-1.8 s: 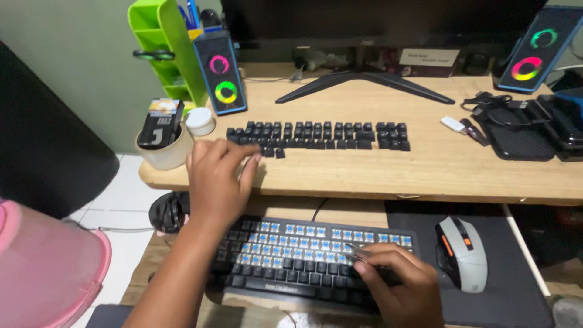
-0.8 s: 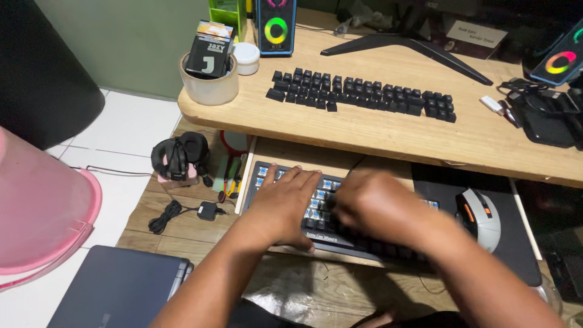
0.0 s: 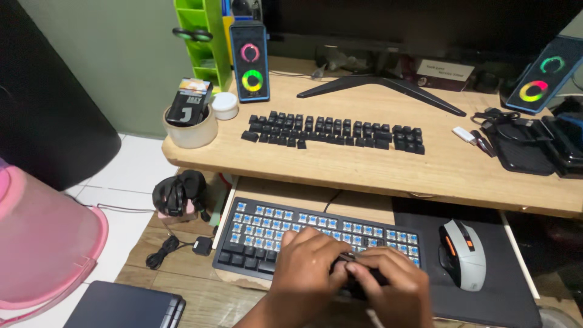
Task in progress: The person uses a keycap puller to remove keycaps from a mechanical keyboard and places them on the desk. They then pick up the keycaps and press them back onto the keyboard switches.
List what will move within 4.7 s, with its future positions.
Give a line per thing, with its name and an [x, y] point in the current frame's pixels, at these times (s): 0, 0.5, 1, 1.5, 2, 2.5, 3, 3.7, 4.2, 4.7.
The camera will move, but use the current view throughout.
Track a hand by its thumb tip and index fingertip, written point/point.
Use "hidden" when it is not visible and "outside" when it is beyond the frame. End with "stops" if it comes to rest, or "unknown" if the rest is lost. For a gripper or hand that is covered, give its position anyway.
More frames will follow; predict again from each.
metal keycap puller: [351, 257] [378, 245] [378, 245] [379, 242] [351, 248] hidden hidden [362, 236] [374, 253] [400, 238]
small black keycap: [344, 259] [317, 146] [307, 143] [313, 148] stops
small black keycap: [309, 253] [309, 253] [309, 253] [309, 253] hidden hidden hidden [350, 237] [363, 258] [334, 146]
left hand: [345, 266]/[346, 253] [324, 153]/[316, 141] [310, 150]/[309, 144] [298, 149]/[299, 134] [313, 251]/[312, 195] [285, 296]/[303, 211] [287, 294]/[300, 208] [319, 283]/[316, 215] [365, 263]/[368, 249] [344, 154]/[333, 142]
right hand: [351, 263]/[360, 260] [376, 254]/[387, 256] [378, 252]/[386, 254] [377, 252]/[386, 254] [352, 257]/[358, 253] [317, 264]/[324, 259] [316, 265]/[322, 259] [361, 249]/[376, 245] [374, 261]/[383, 259] [398, 246]/[406, 250]

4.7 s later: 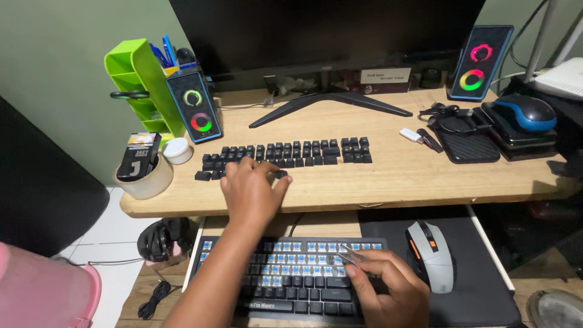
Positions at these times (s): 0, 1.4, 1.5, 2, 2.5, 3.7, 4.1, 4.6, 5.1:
metal keycap puller: [351, 256] [294, 277] [285, 286] [297, 274] [312, 260] [367, 249] [366, 247] [310, 260] [323, 267]
small black keycap: [287, 281] hidden hidden hidden [308, 258] [284, 174] [278, 171] [284, 172] [284, 172]
small black keycap: [298, 281] [298, 281] [298, 281] [298, 281] [298, 281] [298, 281] [298, 281] [298, 281] [312, 283]
left hand: [289, 180]/[277, 171] outside/[282, 247] outside/[280, 246] outside/[268, 244] [280, 320]/[274, 240] [293, 183]/[283, 165] [281, 177]/[279, 170] [283, 305]/[279, 226] [275, 323]/[284, 242]
right hand: [349, 265]/[358, 267] [295, 289]/[299, 280] [287, 297]/[294, 288] [294, 295]/[299, 289] [316, 271]/[327, 264] [368, 260]/[374, 259] [368, 258]/[373, 256] [317, 270]/[324, 264] [303, 292]/[305, 283]

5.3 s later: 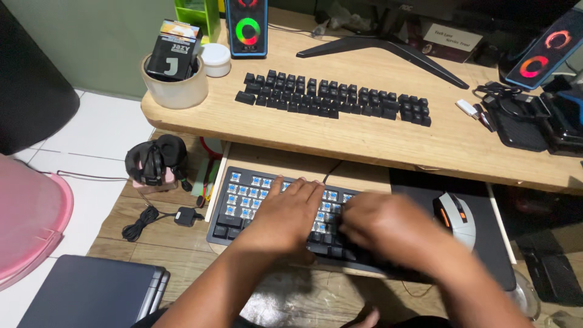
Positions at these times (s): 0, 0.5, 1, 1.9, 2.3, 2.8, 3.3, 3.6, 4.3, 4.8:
metal keycap puller: [380, 222] [391, 231] [415, 218] [433, 211] [385, 215] [398, 215] [413, 214] [399, 222] [459, 204] [457, 202]
small black keycap: [365, 233] [382, 238] [365, 183] [341, 116] stops
small black keycap: [355, 230] [355, 230] [355, 230] [355, 230] [355, 230] [368, 229] [383, 228] [388, 227] [356, 117] [350, 113]
left hand: [306, 262]/[319, 183] [381, 255]/[381, 228] [385, 184]/[382, 175] [351, 119]/[352, 113] [354, 255]/[364, 177] [322, 275]/[339, 195] [358, 250]/[360, 184] [397, 233]/[398, 218] [375, 126]/[366, 110] [363, 119]/[364, 111]
right hand: [357, 230]/[364, 224] [392, 244]/[398, 240] [409, 229]/[422, 229] [429, 222]/[439, 222] [388, 228]/[396, 222] [361, 247]/[357, 240] [415, 220]/[428, 214] [403, 230]/[410, 227] [454, 214]/[460, 214] [451, 211]/[458, 213]

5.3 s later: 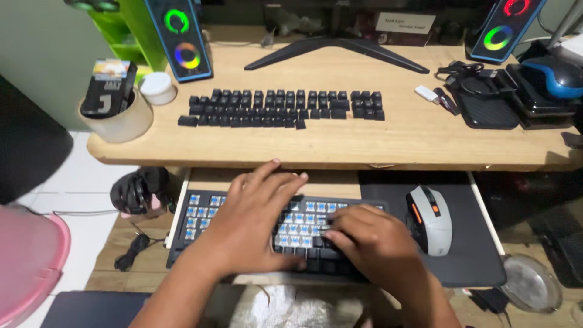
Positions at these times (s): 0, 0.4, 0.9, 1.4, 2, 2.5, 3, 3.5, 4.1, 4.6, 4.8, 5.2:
metal keycap puller: [326, 226] [337, 224] [352, 220] [346, 238] [381, 216] [390, 209] [379, 209] [359, 224] hidden hidden hidden hidden
small black keycap: [318, 241] [318, 241] [317, 240] [339, 243] [316, 133] stops
wide black Enter keycap: [334, 247] [334, 247] [334, 247] [334, 247] [334, 247] [334, 247] [334, 247] [334, 247] hidden hidden hidden [417, 196]
left hand: [299, 257]/[302, 176] [288, 289]/[298, 205] [292, 283]/[289, 196] [335, 252]/[334, 239] [325, 139]/[313, 129] [316, 134]/[316, 125] [300, 133]/[300, 114] [304, 134]/[298, 107] [308, 290]/[317, 208] [307, 285]/[305, 202] stops
right hand: [330, 236]/[339, 227] [322, 258]/[325, 250] [358, 235]/[371, 229] [346, 251]/[352, 247] [381, 224]/[393, 226] [388, 218]/[395, 220] [380, 220]/[386, 219] [363, 232]/[371, 231] [334, 258]/[340, 251] [343, 254]/[346, 249] [350, 256]/[351, 250] [425, 211]/[440, 205]

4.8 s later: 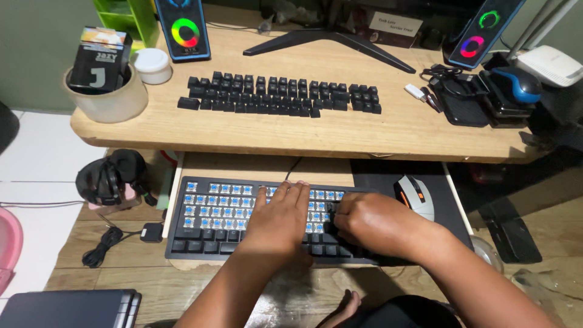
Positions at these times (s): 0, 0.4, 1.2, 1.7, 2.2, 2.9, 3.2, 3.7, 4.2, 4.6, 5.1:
metal keycap puller: hidden hidden [405, 183] [421, 179] [414, 181] [391, 169] [354, 100] [326, 107] [332, 108] stops
wide black Enter keycap: hidden [423, 176] [359, 170] [344, 121] [341, 108] [335, 108] [335, 108] [321, 108] stops
left hand: [308, 264]/[303, 183] [305, 265]/[304, 184] [373, 184]/[365, 159] [347, 129]/[343, 111] [338, 112]/[334, 102] [209, 109]/[192, 78] [204, 108]/[185, 75] [199, 105]/[184, 76] [202, 107]/[185, 78] stops
right hand: [350, 234]/[350, 229] [435, 188]/[450, 183] [404, 191]/[404, 191] [422, 189]/[423, 190] [415, 190]/[417, 191] [398, 177]/[395, 179] [361, 103]/[362, 111] [329, 112]/[335, 117] [337, 111]/[341, 115] stops

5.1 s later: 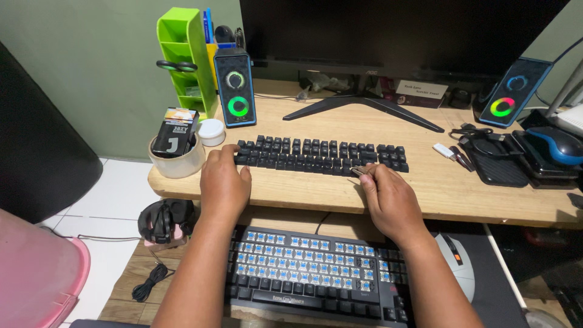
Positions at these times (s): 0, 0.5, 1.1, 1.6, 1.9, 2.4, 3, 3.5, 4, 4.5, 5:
metal keycap puller: [359, 172] [371, 170] [303, 275] [211, 277] [207, 283] hidden hidden hidden hidden hidden [221, 257]
wide black Shift keycap: [225, 275] [225, 275] [225, 275] [225, 275] [225, 275] hidden hidden hidden hidden hidden [225, 256]
left hand: [246, 168]/[236, 148] [246, 168]/[235, 145] [233, 303]/[202, 273] [222, 305]/[190, 270] [222, 307]/[192, 270] [225, 306]/[203, 280] [224, 306]/[207, 280] [226, 305]/[211, 279] [224, 306]/[207, 246] [232, 307]/[221, 231] [232, 305]/[220, 231]
right hand: [364, 176]/[369, 179] [384, 169]/[385, 171] [306, 286]/[313, 277] [211, 285]/[221, 278] [209, 293]/[218, 287] [220, 293]/[220, 285] [217, 298]/[210, 284] [226, 295]/[218, 286] [214, 299]/[218, 283] [227, 291]/[225, 280] [230, 270]/[227, 256]

